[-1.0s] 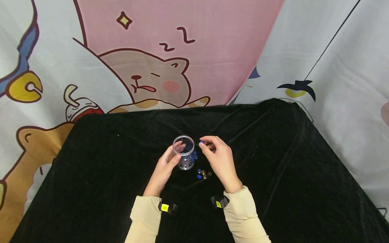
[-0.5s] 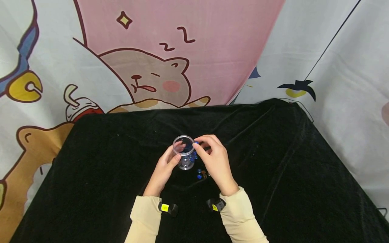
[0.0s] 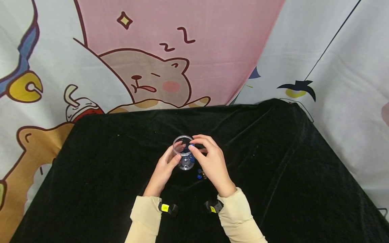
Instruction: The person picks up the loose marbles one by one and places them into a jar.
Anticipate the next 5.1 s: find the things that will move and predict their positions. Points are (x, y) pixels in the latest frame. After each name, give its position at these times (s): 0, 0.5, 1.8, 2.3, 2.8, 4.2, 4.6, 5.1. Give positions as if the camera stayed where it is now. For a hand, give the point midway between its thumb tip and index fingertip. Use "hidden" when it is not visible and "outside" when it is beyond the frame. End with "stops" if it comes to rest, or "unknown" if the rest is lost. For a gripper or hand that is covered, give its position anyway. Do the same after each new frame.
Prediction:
blue glass marble: (192, 145) (191, 146) (185, 168) stops
right hand: (194, 145) (193, 146) (197, 142) (200, 143) (202, 147) (201, 163) (201, 163) (200, 152)

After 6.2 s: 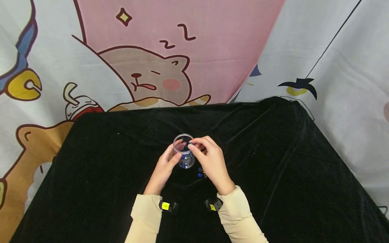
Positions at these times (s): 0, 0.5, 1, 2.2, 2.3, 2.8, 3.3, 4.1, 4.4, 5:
blue glass marble: hidden hidden hidden (196, 152) (196, 152) (196, 152) (197, 154) (198, 160) (198, 160) (198, 152)
right hand: (194, 144) (194, 145) (195, 144) (203, 145) (203, 146) (199, 151) (199, 155) (200, 160) (201, 161) (201, 152)

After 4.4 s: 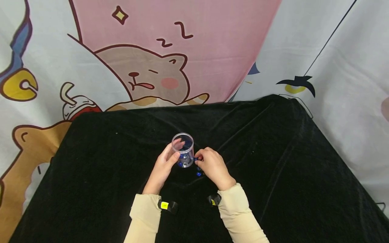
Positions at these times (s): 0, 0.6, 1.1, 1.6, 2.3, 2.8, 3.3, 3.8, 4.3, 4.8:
blue glass marble: (197, 159) (196, 151) (197, 142) (194, 140) (189, 144) hidden hidden hidden hidden hidden
right hand: (200, 160) (199, 151) (199, 142) (197, 141) (192, 144) (191, 145) (192, 145) (201, 139) (200, 148) (200, 156)

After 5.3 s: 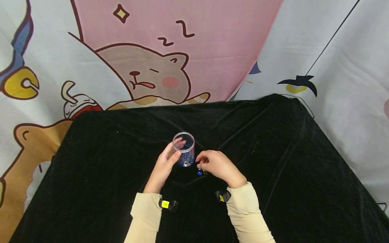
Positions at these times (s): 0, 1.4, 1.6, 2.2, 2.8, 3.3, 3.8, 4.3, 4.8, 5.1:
pale blue glass marble: (199, 166) (198, 159) (199, 156) (200, 142) (201, 138) (196, 139) (190, 142) (188, 144) hidden hidden
right hand: (201, 163) (201, 160) (202, 156) (204, 143) (205, 137) (198, 139) (192, 142) (190, 145) stops

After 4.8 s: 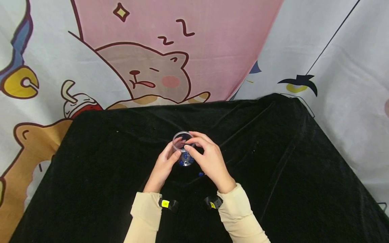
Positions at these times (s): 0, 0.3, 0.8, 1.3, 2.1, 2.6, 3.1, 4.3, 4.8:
amber glass marble: (203, 169) (203, 169) (203, 169) (203, 169) (203, 169) (203, 169) (202, 167) (202, 150) (201, 138)
right hand: (191, 145) (190, 146) (195, 138) (202, 140) (202, 153) (202, 160) (205, 168) (205, 151) (204, 138)

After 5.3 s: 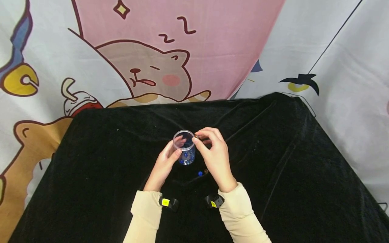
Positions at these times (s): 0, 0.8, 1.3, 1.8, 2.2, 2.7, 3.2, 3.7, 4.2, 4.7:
amber glass marble: (196, 136) (188, 141) (186, 142) hidden hidden hidden hidden hidden hidden hidden
right hand: (199, 137) (190, 141) (189, 143) (189, 143) (190, 142) (199, 137) (203, 144) (206, 157) (211, 164) (208, 166)

